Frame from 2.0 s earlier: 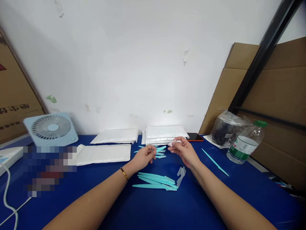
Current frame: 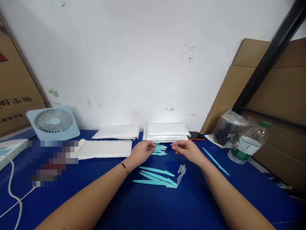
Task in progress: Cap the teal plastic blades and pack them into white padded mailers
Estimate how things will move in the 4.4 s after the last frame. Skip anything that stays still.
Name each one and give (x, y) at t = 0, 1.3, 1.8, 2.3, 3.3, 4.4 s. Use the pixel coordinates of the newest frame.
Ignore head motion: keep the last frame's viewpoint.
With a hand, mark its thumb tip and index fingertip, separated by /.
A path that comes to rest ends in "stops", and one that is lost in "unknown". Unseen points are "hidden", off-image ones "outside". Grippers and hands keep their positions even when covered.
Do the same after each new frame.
teal plastic blade: hidden (158, 177) (159, 163) (160, 156) hidden hidden
teal plastic blade: hidden hidden hidden hidden (158, 156) (153, 151)
clear plastic blade cap: hidden (179, 180) (176, 167) (173, 157) hidden hidden
left hand: (156, 150)/(156, 149) (158, 154)/(159, 148) (157, 162)/(155, 163) (157, 156)/(156, 158) (153, 158)/(154, 159) (148, 150)/(147, 152)
right hand: (174, 149)/(172, 148) (171, 154)/(169, 150) (181, 169)/(178, 169) (177, 160)/(175, 160) (179, 163)/(177, 162) (169, 150)/(166, 148)

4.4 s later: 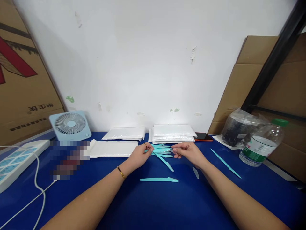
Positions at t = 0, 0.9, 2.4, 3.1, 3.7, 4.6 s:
bunch of teal plastic blades: (160, 151) (160, 151) (160, 151) (169, 161) (169, 148) (154, 157)
teal plastic blade: (159, 180) (160, 178) (157, 161) hidden hidden hidden
clear plastic blade cap: (196, 172) (194, 172) (171, 161) hidden hidden hidden
left hand: (153, 149)/(153, 152) (161, 180)/(162, 171) (161, 164)/(159, 152) (161, 170)/(162, 158) (170, 154)/(170, 149) (166, 151)/(169, 152)
right hand: (174, 150)/(171, 148) (198, 173)/(192, 168) (172, 163)/(169, 158) (174, 169)/(167, 154) (172, 153)/(163, 137) (155, 150)/(152, 146)

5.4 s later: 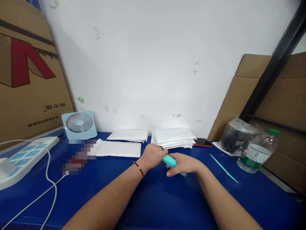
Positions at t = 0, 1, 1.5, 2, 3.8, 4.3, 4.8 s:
white padded mailer: (117, 149) (127, 183) (131, 170) (145, 166) (160, 195) (160, 201) (160, 201)
bunch of teal plastic blades: (170, 162) (175, 147) (168, 155) (172, 157) hidden hidden hidden
left hand: (162, 154)/(161, 155) (108, 203)/(125, 204) (133, 181)/(140, 151) (149, 176)/(154, 150) (155, 200)/(174, 209) unknown
right hand: (172, 176)/(168, 167) (169, 153)/(168, 150) (174, 159)/(171, 157) (177, 154)/(175, 155) unknown

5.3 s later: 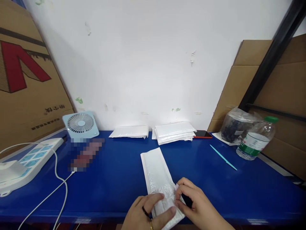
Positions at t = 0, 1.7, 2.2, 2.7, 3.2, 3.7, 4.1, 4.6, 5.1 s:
white padded mailer: (175, 128) (175, 128) (175, 128) (175, 127) (176, 124) (181, 137) (163, 132) (158, 129) (150, 124)

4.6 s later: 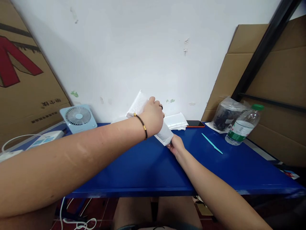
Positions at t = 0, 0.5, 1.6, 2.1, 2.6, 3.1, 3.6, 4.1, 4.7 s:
white padded mailer: (151, 119) (142, 114) (125, 138) (124, 134) (125, 131) stops
bunch of teal plastic blades: hidden (166, 143) (165, 143) (162, 156) (166, 156) stops
teal plastic blade: hidden hidden hidden hidden (163, 118) (163, 131) (162, 134) stops
teal plastic blade: hidden hidden hidden hidden (165, 147) (165, 147) (163, 146) (161, 143) (159, 137)
left hand: (160, 125)/(161, 122) (160, 123)/(158, 114) (135, 146)/(139, 138) (135, 141)/(137, 134) (161, 148)/(163, 145) (160, 136)/(158, 135) (163, 143)/(161, 142) (161, 144)/(160, 146) (146, 137)/(142, 139)
right hand: (169, 132)/(168, 134) (174, 131)/(173, 133) (175, 137)/(174, 138) (169, 151)/(164, 150) (171, 125)/(166, 123) (174, 135)/(168, 126) (170, 145)/(171, 145) (169, 144)/(170, 144) (178, 136)/(178, 138)

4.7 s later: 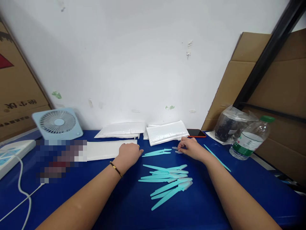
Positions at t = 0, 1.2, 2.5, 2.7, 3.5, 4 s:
teal plastic blade: hidden hidden (167, 174) (167, 174) (167, 174) (162, 163)
left hand: (142, 151)/(137, 152) (159, 156)/(157, 158) (157, 156)/(160, 151) (158, 158)/(160, 152) (157, 162)/(154, 160) (158, 162)/(155, 164)
right hand: (180, 149)/(180, 152) (178, 156)/(179, 155) (178, 154)/(176, 151) (181, 160)/(180, 157) (182, 157)/(182, 157) (177, 166)/(178, 164)

